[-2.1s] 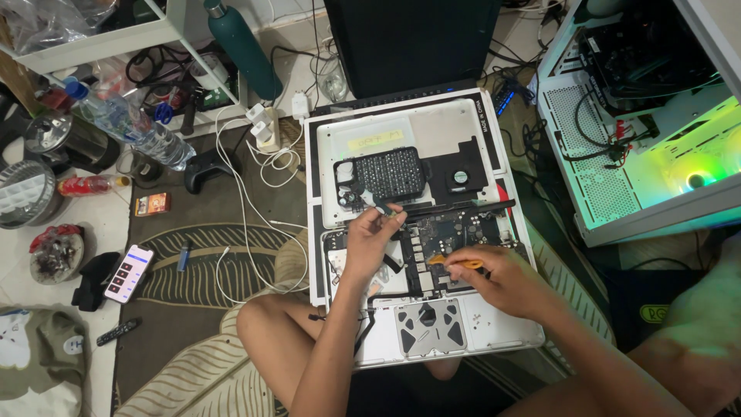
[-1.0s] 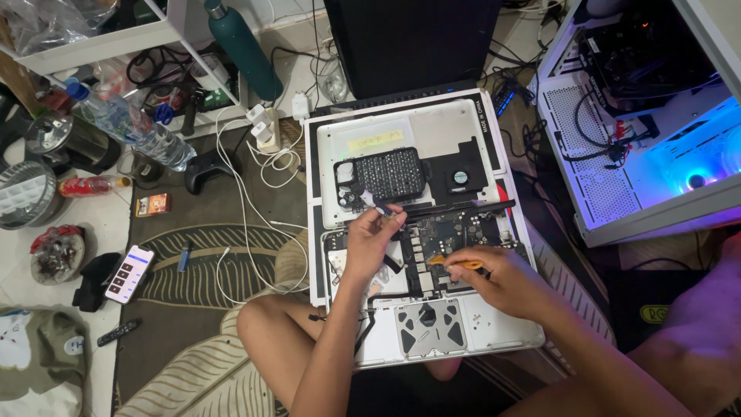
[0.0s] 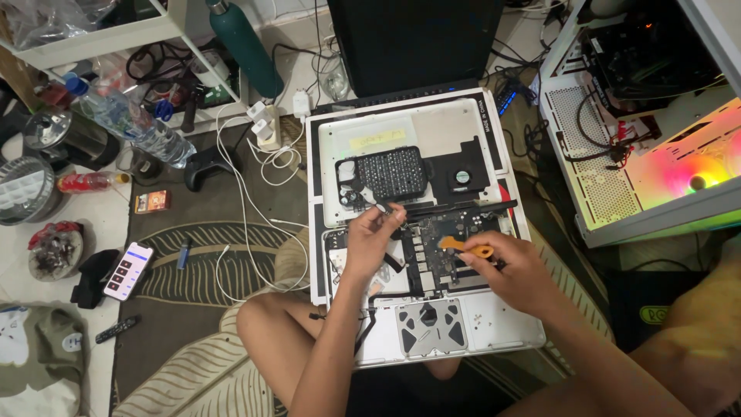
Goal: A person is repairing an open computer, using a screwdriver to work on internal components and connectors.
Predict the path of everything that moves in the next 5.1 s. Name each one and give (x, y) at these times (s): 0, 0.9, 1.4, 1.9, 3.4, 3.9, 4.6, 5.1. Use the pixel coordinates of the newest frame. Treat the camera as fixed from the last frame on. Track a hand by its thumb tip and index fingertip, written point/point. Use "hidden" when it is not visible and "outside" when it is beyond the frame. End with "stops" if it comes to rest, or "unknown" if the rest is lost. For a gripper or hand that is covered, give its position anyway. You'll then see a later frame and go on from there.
small grey and black brush: (376, 204) (376, 203) (377, 203) (377, 203) (378, 203) (378, 202) (379, 202) (392, 204)
right hand: (466, 259)/(463, 250) (461, 263)/(454, 252) (459, 262)/(453, 254) (460, 263)/(452, 254) (466, 251)/(468, 257) (471, 248)/(474, 260) (473, 247)/(475, 259) (466, 246)/(461, 241)

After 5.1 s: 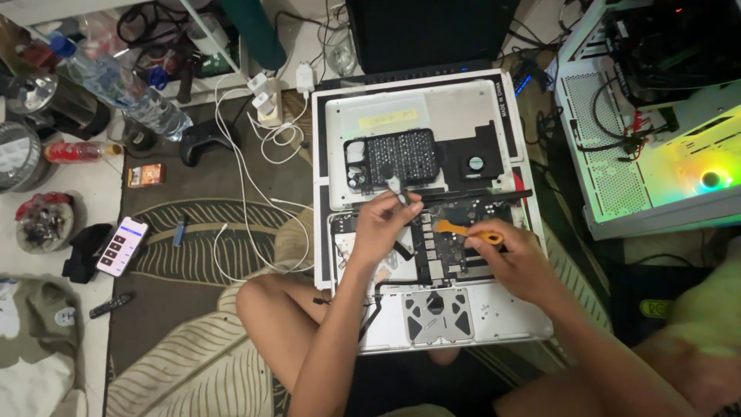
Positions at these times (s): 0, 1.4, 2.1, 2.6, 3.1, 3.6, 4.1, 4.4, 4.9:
small orange brush: (467, 232) (477, 240) (473, 250) stops
right hand: (473, 239)/(468, 234) (479, 242)/(473, 242) (479, 246)/(475, 250) (477, 248)/(473, 255) (479, 246)/(474, 250) (478, 246)/(474, 251) (478, 247)/(474, 250) (479, 246)/(477, 252) (479, 247)/(477, 256)

